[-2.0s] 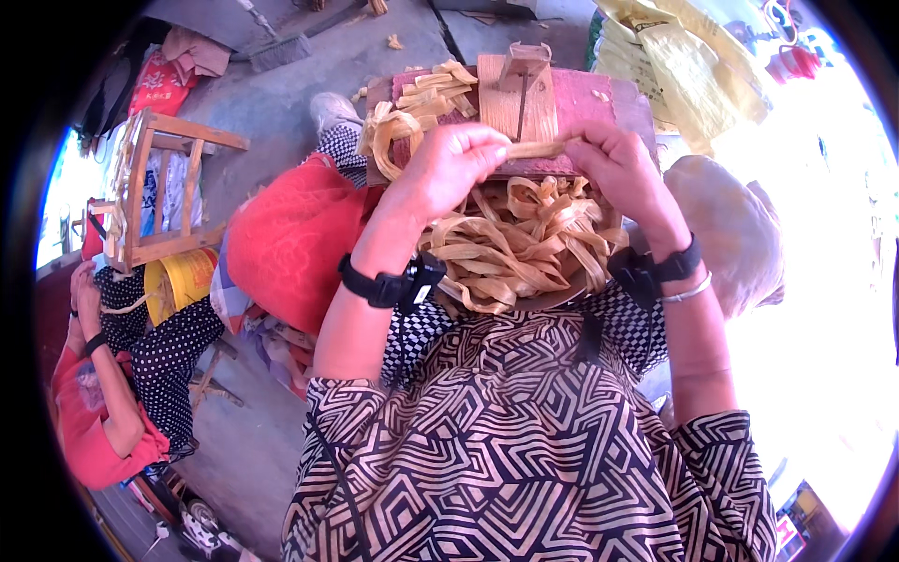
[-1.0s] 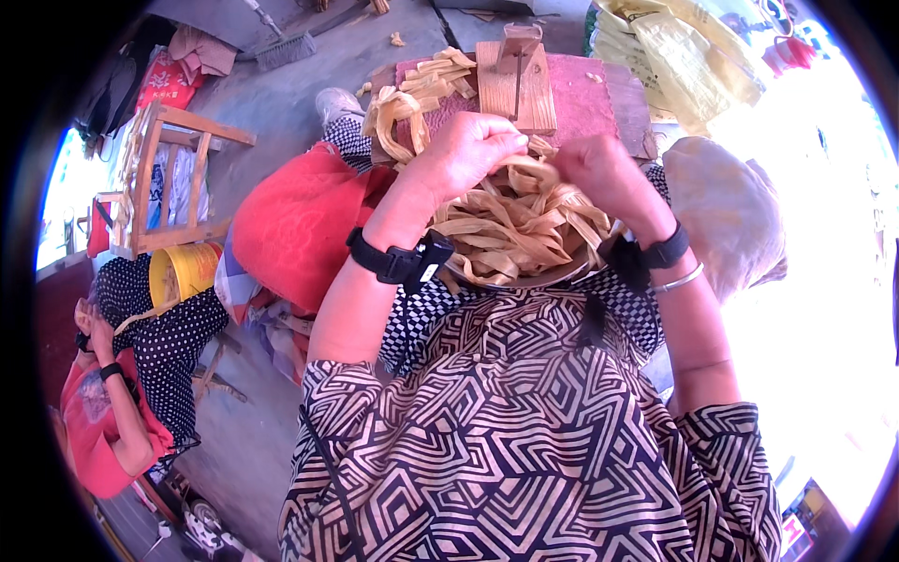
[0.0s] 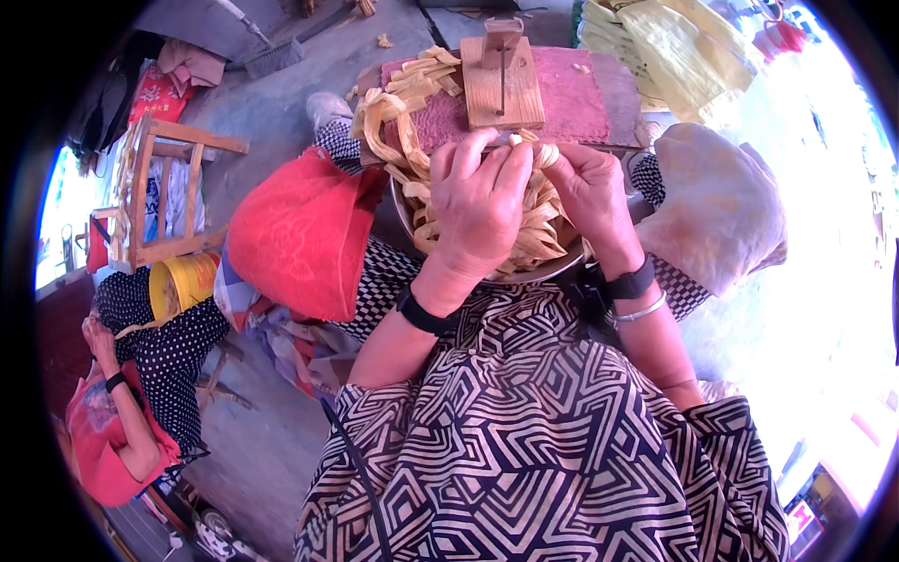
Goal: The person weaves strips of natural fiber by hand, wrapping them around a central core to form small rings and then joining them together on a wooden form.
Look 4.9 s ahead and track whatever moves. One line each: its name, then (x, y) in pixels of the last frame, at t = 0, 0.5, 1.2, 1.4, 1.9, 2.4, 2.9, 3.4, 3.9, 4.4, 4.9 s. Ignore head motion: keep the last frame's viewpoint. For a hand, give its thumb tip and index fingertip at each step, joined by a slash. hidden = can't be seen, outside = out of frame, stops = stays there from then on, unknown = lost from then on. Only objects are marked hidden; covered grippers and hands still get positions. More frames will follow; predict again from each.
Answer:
short tan fiber strip bundle: (544, 155) (553, 174) (579, 147) (575, 152) (563, 164) (550, 167) (561, 165) (544, 181) (558, 182) (534, 153) (518, 92)
left hand: (523, 166)/(528, 145) (554, 195)/(561, 154) (550, 207)/(560, 206) (528, 164)/(535, 154) (539, 205)/(533, 217) (532, 180)/(524, 166) (553, 188)/(544, 188) (532, 179)/(529, 205) (537, 174)/(533, 201) (516, 143)/(521, 172) (494, 90)/(500, 88)
right hand: (538, 152)/(536, 155) (552, 176)/(534, 166) (613, 130)/(612, 120) (605, 135)/(602, 126) (617, 134)/(616, 98) (570, 165)/(564, 156) (576, 179)/(568, 153) (577, 191)/(560, 154) (581, 187)/(567, 174) (556, 156)/(542, 131) (549, 92)/(542, 88)

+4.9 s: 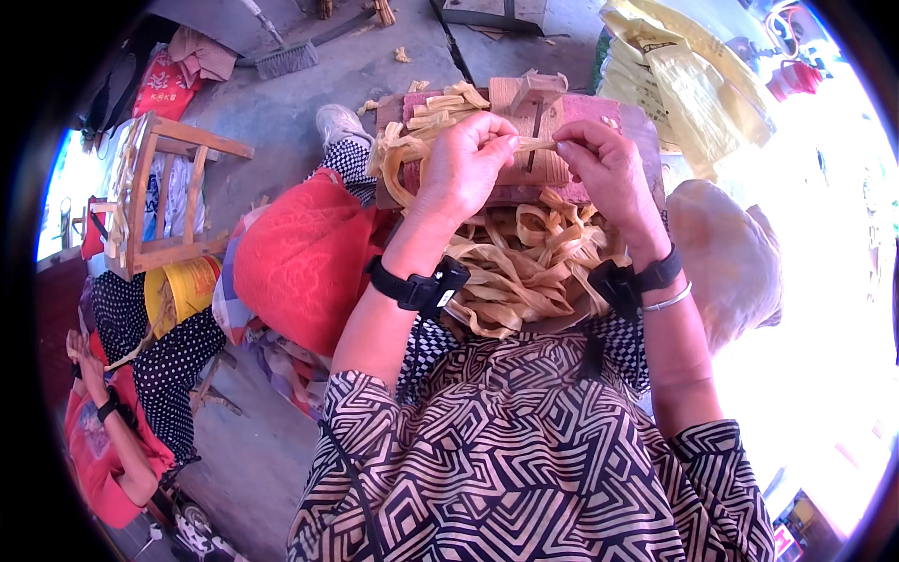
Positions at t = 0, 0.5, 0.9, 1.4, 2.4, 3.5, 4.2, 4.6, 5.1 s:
short tan fiber strip bundle: (535, 143) (538, 150) (490, 167) hidden hidden hidden hidden hidden hidden
long tan fiber strip bundle: hidden hidden hidden hidden (538, 279) (542, 323) (451, 273) (439, 264) (588, 259)
left hand: (513, 138)/(519, 137) (521, 139)/(522, 137) (483, 147)/(481, 144) (477, 187)/(472, 177) (506, 271)/(521, 268) (168, 296)/(182, 278) (573, 285)/(584, 249) (556, 277)/(578, 235) (579, 219)/(580, 231)
right hand: (565, 146)/(558, 141) (560, 144)/(557, 142) (584, 193)/(578, 178) (554, 273)/(557, 266) (569, 317)/(575, 246) (791, 264)/(800, 246) (582, 289)/(578, 269) (585, 278)/(590, 274) (581, 256)/(569, 274)

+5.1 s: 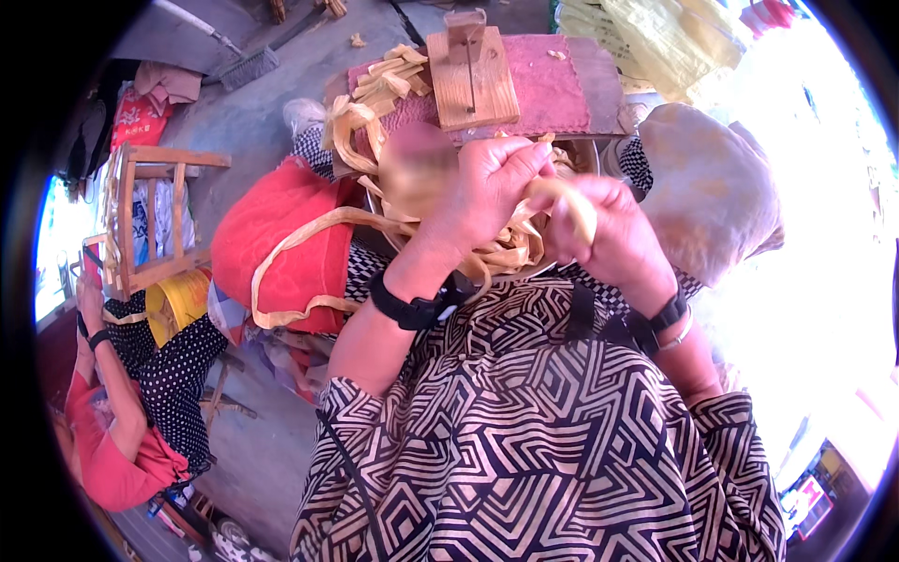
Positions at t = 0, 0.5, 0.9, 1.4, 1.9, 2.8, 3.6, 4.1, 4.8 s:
long tan fiber strip bundle: (562, 200) (561, 162) (558, 179) (536, 150) (517, 142) (533, 165) (481, 90) (507, 142) (539, 129)
left hand: (545, 156)/(550, 171) (548, 190)/(559, 180) (529, 196)/(551, 156) (536, 167)/(544, 180) (478, 175)/(483, 150) (516, 151)/(526, 181) (452, 96)/(454, 95) (501, 135)/(506, 144) (531, 151)/(544, 148)
right hand: (551, 196)/(540, 219) (563, 156)/(563, 146) (555, 169)/(530, 168) (548, 149)/(551, 138) (564, 147)/(569, 117) (547, 175)/(529, 153) (512, 82)/(509, 81) (529, 118)/(527, 108) (529, 128)/(522, 113)

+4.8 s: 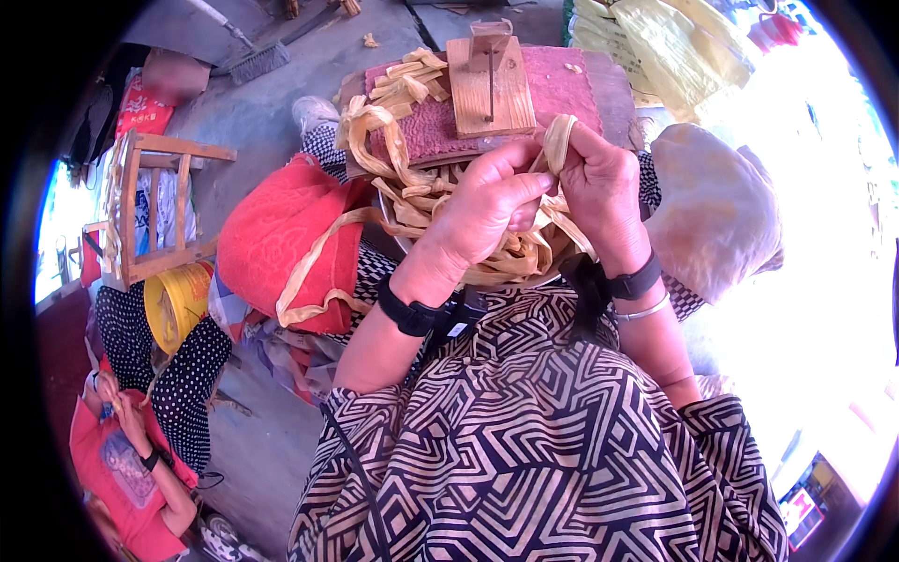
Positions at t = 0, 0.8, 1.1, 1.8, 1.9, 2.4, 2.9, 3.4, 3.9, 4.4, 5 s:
long tan fiber strip bundle: (556, 145) (555, 152) (547, 177) (522, 177) (522, 179) (508, 142) (514, 136) (484, 110) (530, 154) (533, 150) (545, 176)
left hand: (548, 166)/(561, 164) (554, 163)/(543, 145) (529, 191)/(538, 206) (503, 188)/(497, 186) (499, 184)/(496, 183) (475, 149)/(482, 166) (487, 143)/(490, 160) (463, 104)/(460, 105) (532, 141)/(534, 148) (529, 186)/(546, 168) (547, 190)/(553, 155)
right hand: (547, 143)/(540, 128) (543, 166)/(538, 155) (569, 143)/(570, 133) (548, 175)/(539, 143) (546, 185)/(540, 165) (539, 140)/(525, 109) (539, 143)/(531, 133) (521, 104)/(517, 102) (537, 127)/(534, 135) (530, 157)/(525, 141) (539, 182)/(524, 164)

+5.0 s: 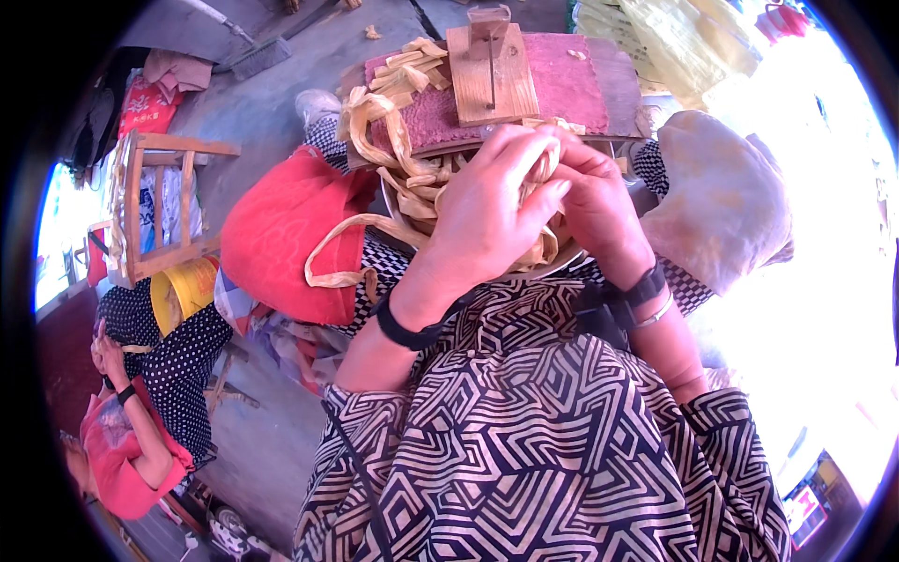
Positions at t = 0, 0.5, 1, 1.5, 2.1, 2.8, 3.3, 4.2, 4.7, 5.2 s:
long tan fiber strip bundle: (544, 163) (513, 171) (534, 199) (491, 89) (447, 78) (436, 131) (480, 136) (459, 273) (551, 249) (551, 138)
left hand: (546, 177)/(550, 141) (502, 188)/(504, 186) (523, 200)/(508, 218) (463, 92)/(472, 88) (452, 86)/(453, 80) (464, 144)/(485, 133) (503, 148)/(507, 136) (500, 197)/(515, 184) (547, 215)/(556, 219) (549, 174)/(561, 170)
right hand: (538, 169)/(522, 151) (554, 173)/(559, 119) (558, 193)/(547, 187) (523, 92)/(517, 78) (551, 103)/(541, 84) (682, 534)/(692, 547) (578, 133)/(570, 115) (586, 193)/(580, 145) (555, 252)/(548, 253) (550, 143)/(547, 121)

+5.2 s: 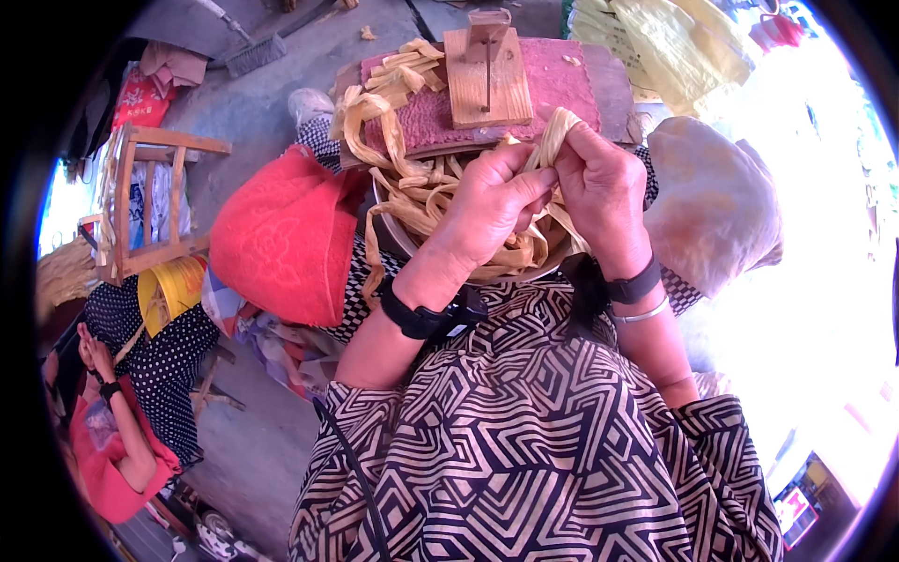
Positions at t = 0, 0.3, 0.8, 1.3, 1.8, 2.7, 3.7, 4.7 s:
long tan fiber strip bundle: (552, 140) (548, 169) (543, 137) (521, 165) (507, 108) (530, 138) (545, 156) (525, 156)
left hand: (548, 175)/(560, 171) (529, 179)/(542, 158) (540, 138)/(532, 136) (504, 184)/(504, 172) (479, 116)/(477, 123) (529, 129)/(532, 136) (524, 164)/(541, 135) (505, 168)/(508, 156)
right hand: (551, 145)/(549, 124) (546, 167)/(532, 175) (548, 153)/(548, 138) (560, 139)/(549, 118) (542, 102)/(534, 99) (538, 102)/(535, 106) (542, 151)/(518, 152) (545, 162)/(536, 141)

